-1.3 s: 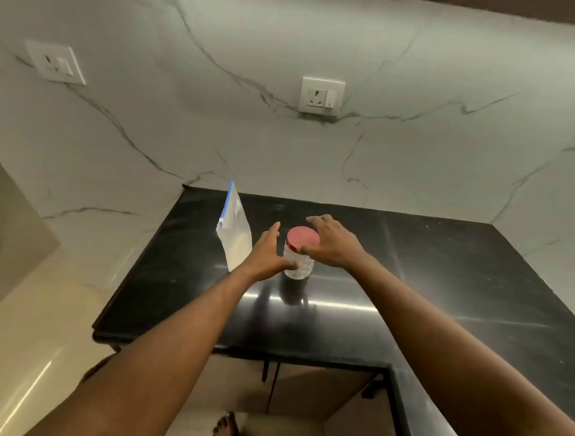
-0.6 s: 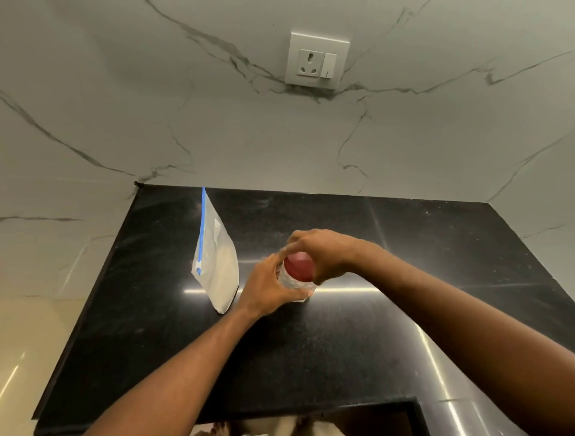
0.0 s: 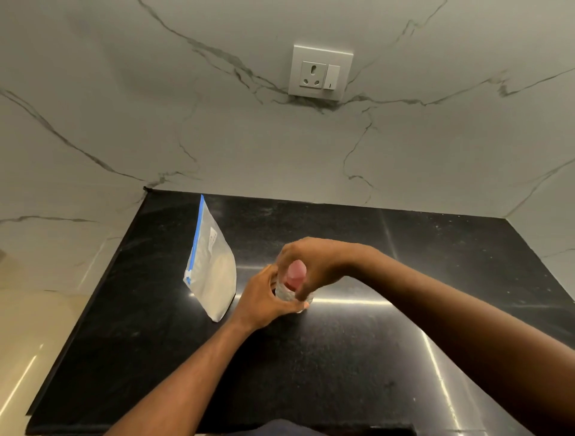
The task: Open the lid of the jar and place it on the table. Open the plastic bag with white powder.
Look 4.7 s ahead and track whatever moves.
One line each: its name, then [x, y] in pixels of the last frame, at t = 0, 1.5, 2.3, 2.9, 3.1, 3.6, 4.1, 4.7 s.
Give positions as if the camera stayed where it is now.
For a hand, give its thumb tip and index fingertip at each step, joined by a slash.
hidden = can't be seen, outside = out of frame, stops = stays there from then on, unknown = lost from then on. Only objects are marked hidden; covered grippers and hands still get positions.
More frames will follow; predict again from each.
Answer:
red jar lid: [296, 273] [341, 283] [343, 284] stops
clear plastic bag with blue zipper: [212, 263] [212, 263] [211, 277] [214, 270] [214, 269] [210, 270] [213, 271] [215, 267]
left hand: [308, 302]/[293, 267] [316, 299]/[285, 261] [204, 293]/[188, 286] [191, 284]/[182, 284] [188, 285]/[181, 283] [185, 235]/[191, 243] [192, 239]/[197, 243] [184, 224]/[184, 223]
right hand: [295, 297]/[279, 276] [327, 300]/[358, 262] [201, 271]/[171, 263] [211, 225]/[194, 222] [225, 208]/[210, 203] [201, 226]/[204, 235] [202, 236]/[202, 242] [228, 237]/[234, 244]

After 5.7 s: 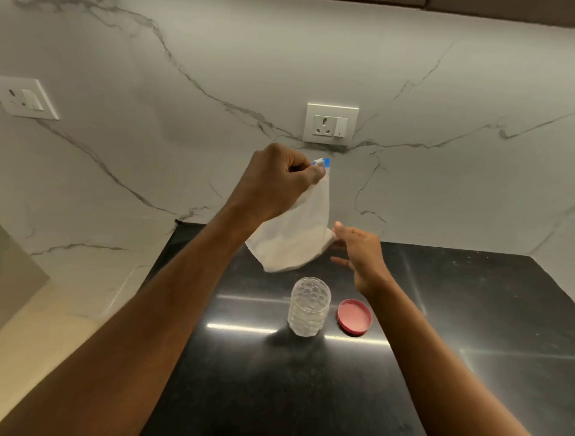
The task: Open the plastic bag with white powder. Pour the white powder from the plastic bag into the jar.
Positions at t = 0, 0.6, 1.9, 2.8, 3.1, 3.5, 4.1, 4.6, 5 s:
clear plastic bag with blue zipper: [293, 225] [373, 247] [369, 269] [365, 274] [362, 269] [359, 270] [352, 271] [349, 267] [349, 268]
left hand: [322, 164]/[310, 183] [344, 206]/[353, 215] [354, 252]/[336, 216] [387, 251]/[389, 249] [360, 234]/[346, 220] [310, 271]/[311, 265] [300, 273]/[303, 264] [302, 276]/[303, 252] [300, 282]/[300, 251]
right hand: [338, 225]/[329, 235] [440, 242]/[442, 239] [419, 253]/[423, 240] [402, 270]/[400, 265] [402, 269]/[398, 262] [405, 264]/[401, 257] [389, 255]/[389, 255] [388, 246]/[387, 245] [385, 241]/[380, 245]

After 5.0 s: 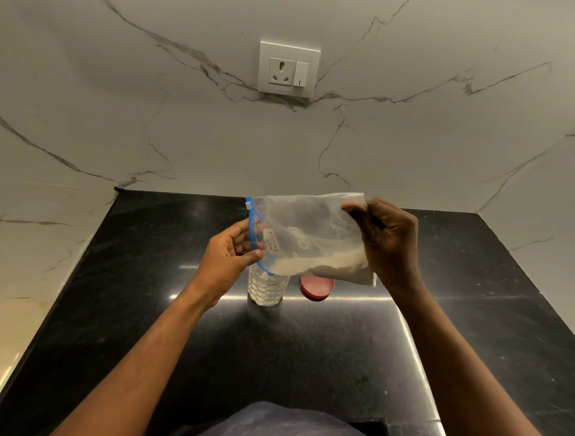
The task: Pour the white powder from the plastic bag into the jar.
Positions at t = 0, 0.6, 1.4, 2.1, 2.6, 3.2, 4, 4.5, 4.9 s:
left hand: [259, 253]/[258, 220] [260, 252]/[253, 218] [257, 240]/[258, 221] [255, 240]/[256, 220] [255, 240]/[256, 220] [256, 240]/[256, 218] [255, 240]/[255, 218] stops
right hand: [348, 207]/[343, 211] [350, 205]/[352, 221] [344, 203]/[348, 213] [341, 198]/[348, 215] [339, 197]/[351, 220] [341, 192]/[353, 216] [342, 188]/[350, 212] [325, 189]/[344, 215] [323, 191]/[340, 214]

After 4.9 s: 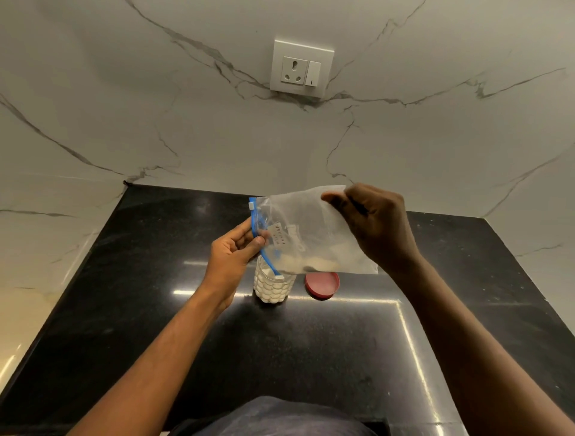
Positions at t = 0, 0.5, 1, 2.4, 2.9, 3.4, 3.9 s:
clear plastic bag with blue zipper: [309, 233] [310, 228] [308, 229] [301, 238] [296, 243] [297, 231] [297, 229]
right hand: [334, 189]/[350, 214] [330, 187]/[345, 207] [327, 190]/[334, 200] [340, 226]/[336, 216] [330, 236]/[330, 228] [328, 222]/[326, 215] [333, 221]/[331, 219]

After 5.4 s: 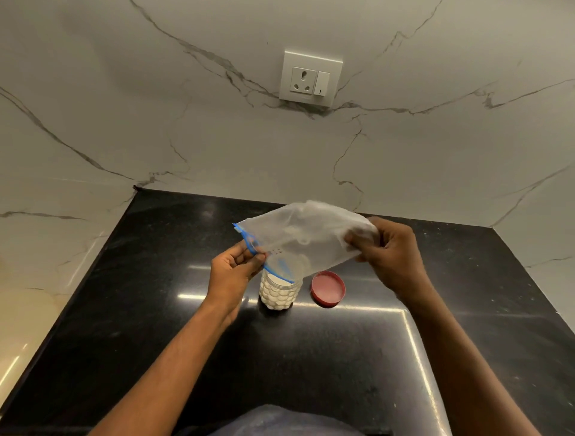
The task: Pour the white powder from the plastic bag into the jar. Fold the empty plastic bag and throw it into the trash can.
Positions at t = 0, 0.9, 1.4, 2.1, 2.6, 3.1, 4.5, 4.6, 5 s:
clear plastic bag with blue zipper: [305, 237] [296, 230] [324, 206] [296, 273] [300, 283] [322, 279] [293, 263] stops
left hand: [264, 259]/[263, 243] [260, 256]/[260, 241] [272, 199]/[274, 195] [297, 221]/[303, 214] [320, 214]/[323, 224] [281, 225]/[285, 240] [278, 291]/[278, 257] [277, 279]/[278, 252] [267, 275]/[274, 251]
right hand: [347, 235]/[348, 231] [349, 228]/[349, 229] [370, 237]/[361, 233] [333, 214]/[325, 217] [331, 219]/[321, 223] [368, 211]/[354, 219] [317, 289]/[319, 257] [320, 283]/[316, 256] [329, 273]/[319, 256]

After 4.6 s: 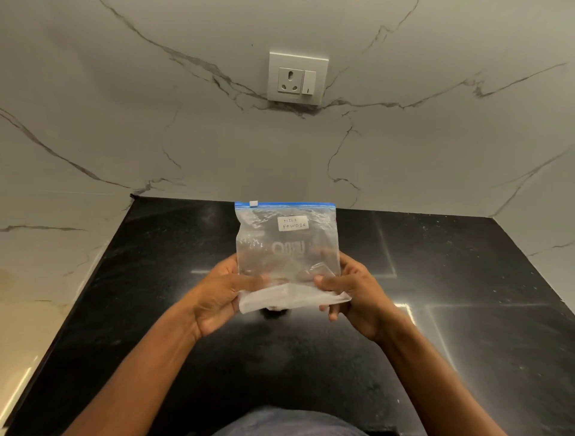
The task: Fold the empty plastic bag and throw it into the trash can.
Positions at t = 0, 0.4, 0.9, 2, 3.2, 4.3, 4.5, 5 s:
clear plastic bag with blue zipper: [288, 260] [288, 260] [304, 258] [273, 259] [300, 272] [182, 338] [75, 382] outside
left hand: [271, 280]/[271, 253] [262, 276]/[268, 252] [275, 276]/[288, 263] [291, 255]/[291, 239] [273, 256]/[294, 251] [172, 336]/[167, 325] [37, 384]/[40, 381] outside
right hand: [315, 282]/[310, 256] [324, 272]/[314, 256] [307, 254]/[308, 242] [278, 280]/[281, 243] [309, 278]/[315, 278] [197, 335]/[196, 332] [93, 386]/[102, 387] outside

